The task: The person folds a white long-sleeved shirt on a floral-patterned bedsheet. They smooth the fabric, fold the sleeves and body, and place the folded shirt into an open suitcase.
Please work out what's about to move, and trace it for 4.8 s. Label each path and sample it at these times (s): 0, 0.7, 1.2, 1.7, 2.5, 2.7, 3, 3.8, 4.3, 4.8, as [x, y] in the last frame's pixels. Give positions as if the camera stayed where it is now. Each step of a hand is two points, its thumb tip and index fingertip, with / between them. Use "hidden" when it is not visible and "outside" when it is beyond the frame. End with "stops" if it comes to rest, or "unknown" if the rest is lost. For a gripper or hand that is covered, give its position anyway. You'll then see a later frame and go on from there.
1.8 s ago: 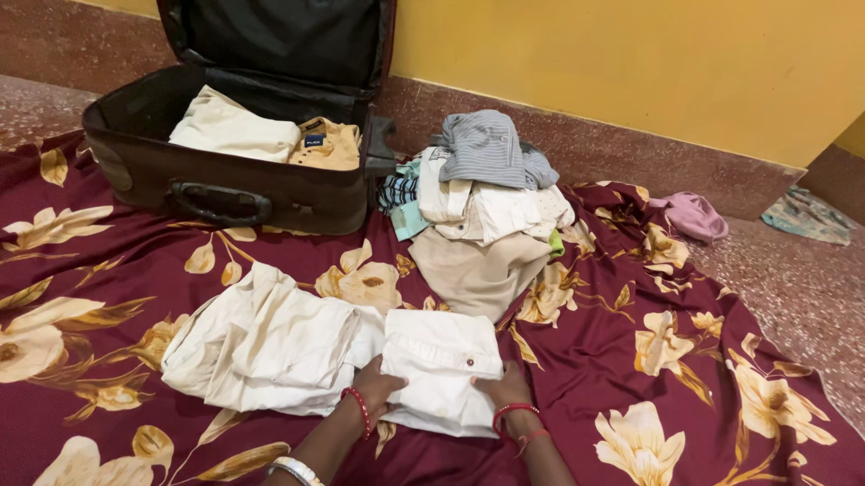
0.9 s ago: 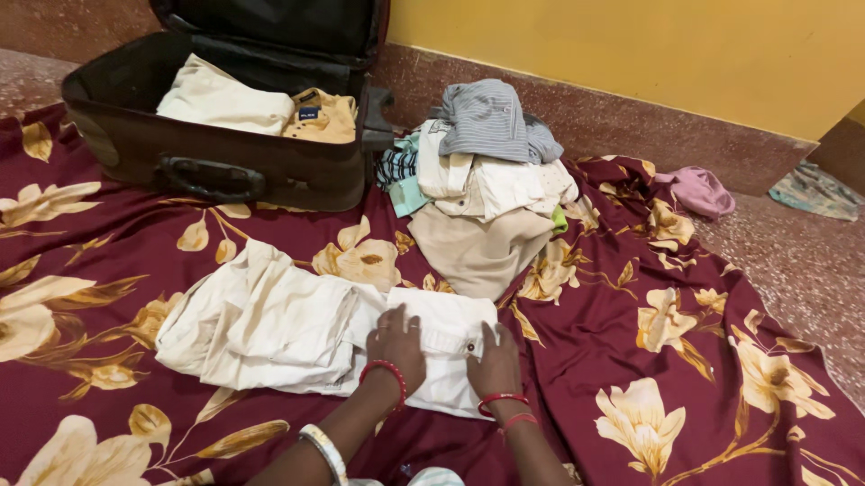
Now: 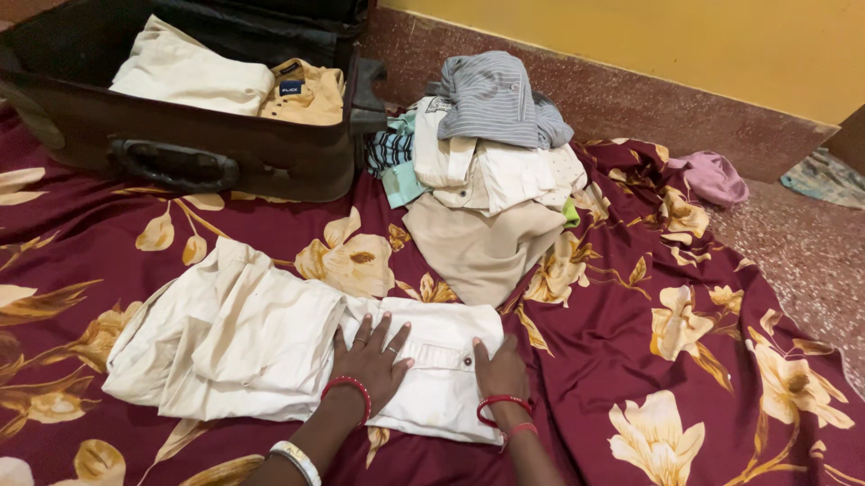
white long-sleeved button shirt: [314, 351] [313, 354] [311, 353] [310, 354] [309, 345] [292, 350] [333, 364] [290, 343] [298, 334] [374, 361]
left hand: [410, 363]/[407, 324] [413, 360]/[415, 329] [424, 341]/[419, 321] [410, 327]/[404, 299] [397, 377]/[396, 337] [373, 374]/[373, 332] [313, 373]/[306, 324] [220, 342]/[191, 311] [228, 332]/[175, 342] [284, 309]/[260, 306]
right hand: [476, 340]/[504, 343] [485, 355]/[487, 317] [494, 352]/[492, 343] [495, 342]/[510, 325] [432, 372]/[446, 350] [392, 390]/[403, 360] [348, 392]/[358, 352] [263, 399]/[275, 353] [263, 399]/[278, 353] [301, 354]/[300, 334]

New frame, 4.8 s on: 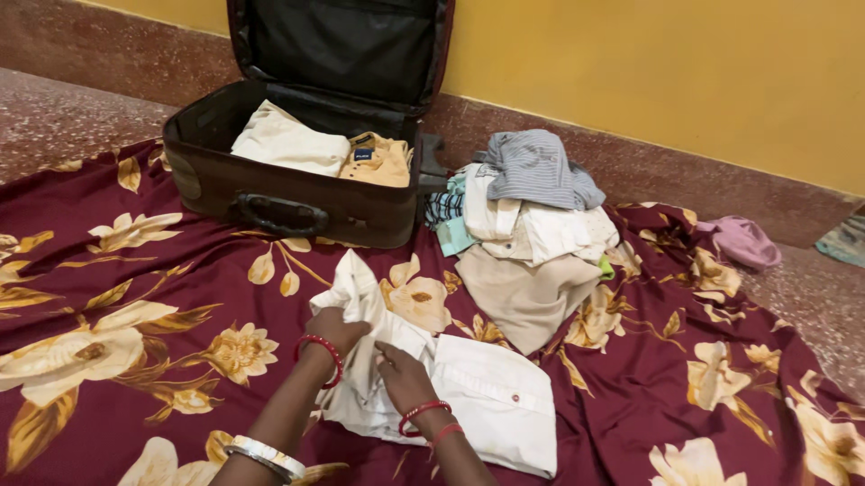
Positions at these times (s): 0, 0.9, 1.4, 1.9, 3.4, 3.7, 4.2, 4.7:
white long-sleeved button shirt: [439, 375] [480, 385] [492, 389] [487, 389] [448, 387] [466, 385] [464, 402] [465, 401]
left hand: [370, 325]/[347, 323] [485, 335]/[475, 331] [454, 376]/[436, 356] [438, 356]/[425, 367] [386, 369]/[387, 369] [417, 398]/[413, 392] [416, 349]/[410, 353] [425, 344]/[425, 340]
right hand: [382, 363]/[379, 348] [490, 357]/[490, 333] [553, 399]/[553, 409] [539, 417]/[542, 419] [484, 388]/[494, 384] [512, 378]/[523, 359] [512, 400]/[513, 376] [514, 396]/[524, 379]

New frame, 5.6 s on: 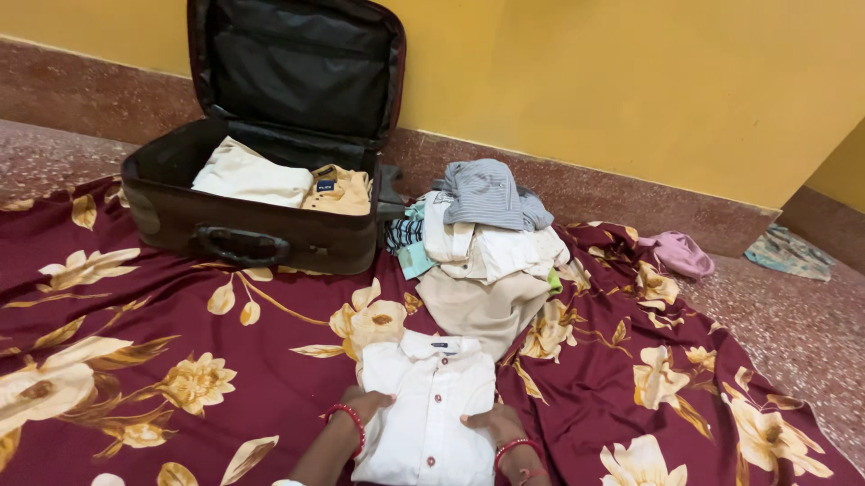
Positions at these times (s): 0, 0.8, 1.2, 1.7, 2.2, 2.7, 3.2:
white long-sleeved button shirt: [427, 409] [370, 301] [325, 244] [285, 160] [256, 152] [231, 185] [235, 179]
left hand: [394, 397]/[382, 399] [316, 311]/[312, 298] [272, 260]/[266, 247] [235, 174]/[226, 165] [209, 160]/[194, 151] [191, 204]/[185, 212] [295, 207]/[285, 208]
right hand: [462, 418]/[467, 412] [413, 326]/[416, 311] [367, 266]/[372, 252] [323, 185]/[328, 173] [287, 172]/[294, 162] [244, 222]/[262, 232] [301, 211]/[308, 209]

